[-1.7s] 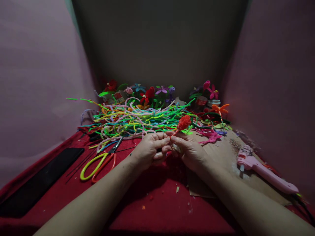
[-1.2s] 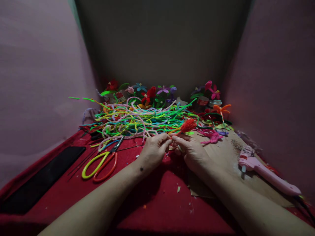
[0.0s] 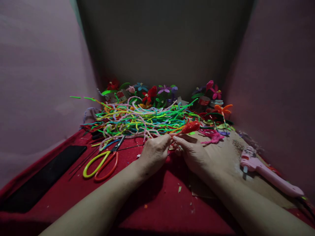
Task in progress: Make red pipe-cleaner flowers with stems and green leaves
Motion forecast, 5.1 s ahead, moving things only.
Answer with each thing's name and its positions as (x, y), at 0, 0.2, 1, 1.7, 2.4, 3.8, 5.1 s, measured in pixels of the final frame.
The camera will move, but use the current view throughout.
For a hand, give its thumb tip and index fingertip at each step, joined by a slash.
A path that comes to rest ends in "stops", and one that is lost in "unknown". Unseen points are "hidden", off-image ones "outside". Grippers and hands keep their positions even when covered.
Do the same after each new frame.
red pipe-cleaner flower with stem: (188, 129) (186, 125) (183, 122) (183, 126) (182, 125) (185, 125) (186, 125)
left hand: (170, 142)/(174, 145) (174, 139)/(174, 147) (173, 139)/(175, 146) (177, 145)/(174, 140) (172, 139)/(170, 146) (175, 139)/(172, 144) (173, 141)/(177, 145)
right hand: (175, 138)/(172, 136) (176, 137)/(172, 137) (176, 139)/(173, 137) (175, 138)/(176, 142) (173, 139)/(171, 139) (175, 136)/(169, 135) (175, 137)/(171, 135)

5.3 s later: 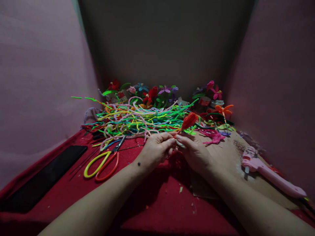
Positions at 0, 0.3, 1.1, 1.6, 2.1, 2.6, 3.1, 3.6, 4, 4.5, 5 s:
left hand: (177, 140)/(177, 146) (176, 139)/(178, 143) (176, 145)/(174, 138) (171, 141)/(172, 146) (178, 140)/(174, 146) (177, 138)/(174, 144) (171, 141)/(173, 148) (177, 138)/(174, 147) (172, 141)/(173, 149) (175, 139)/(175, 144) (169, 144)/(172, 147)

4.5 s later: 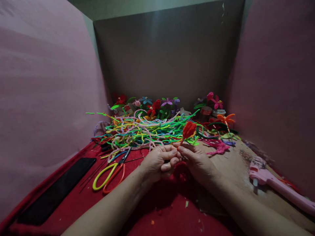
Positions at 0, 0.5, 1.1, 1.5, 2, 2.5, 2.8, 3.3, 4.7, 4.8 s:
red pipe-cleaner flower with stem: (187, 133) (190, 137) (186, 133) (186, 135) (191, 137) (191, 137) (191, 136) (191, 139) (188, 135) (188, 136)
left hand: (179, 150)/(179, 156) (174, 155)/(176, 158) (178, 148)/(176, 155) (179, 151)/(178, 154) (177, 151)/(178, 160) (181, 150)/(177, 155) (180, 150)/(179, 156) (176, 152)/(179, 158) (176, 155)/(174, 156) (175, 155)/(176, 157)
right hand: (179, 148)/(175, 146) (179, 148)/(177, 150) (179, 149)/(175, 150) (180, 149)/(178, 153) (179, 148)/(177, 151) (180, 148)/(177, 149) (180, 148)/(178, 151) stops

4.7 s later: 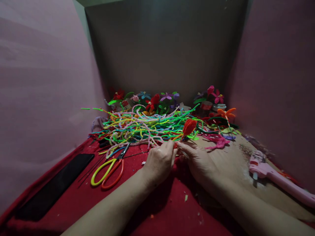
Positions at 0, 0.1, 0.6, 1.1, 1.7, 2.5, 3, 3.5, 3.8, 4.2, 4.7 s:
left hand: (175, 150)/(173, 151) (174, 150)/(175, 152) (178, 145)/(178, 152) (180, 145)/(180, 154) (177, 150)/(177, 153) (176, 147)/(180, 152) (179, 146)/(179, 150) (180, 146)/(180, 151) (181, 148)/(177, 152) (175, 147)/(178, 151) (178, 145)/(178, 147)

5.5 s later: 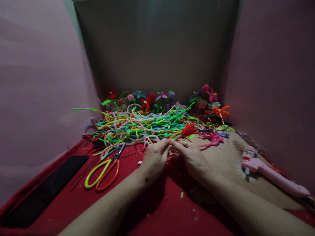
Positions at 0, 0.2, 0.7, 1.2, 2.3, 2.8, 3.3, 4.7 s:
red pipe-cleaner flower with stem: (186, 132) (185, 129) (183, 125) (184, 126) (183, 125) stops
right hand: (172, 141)/(169, 147) (173, 141)/(168, 145) (174, 141)/(168, 137) (174, 141)/(170, 139) stops

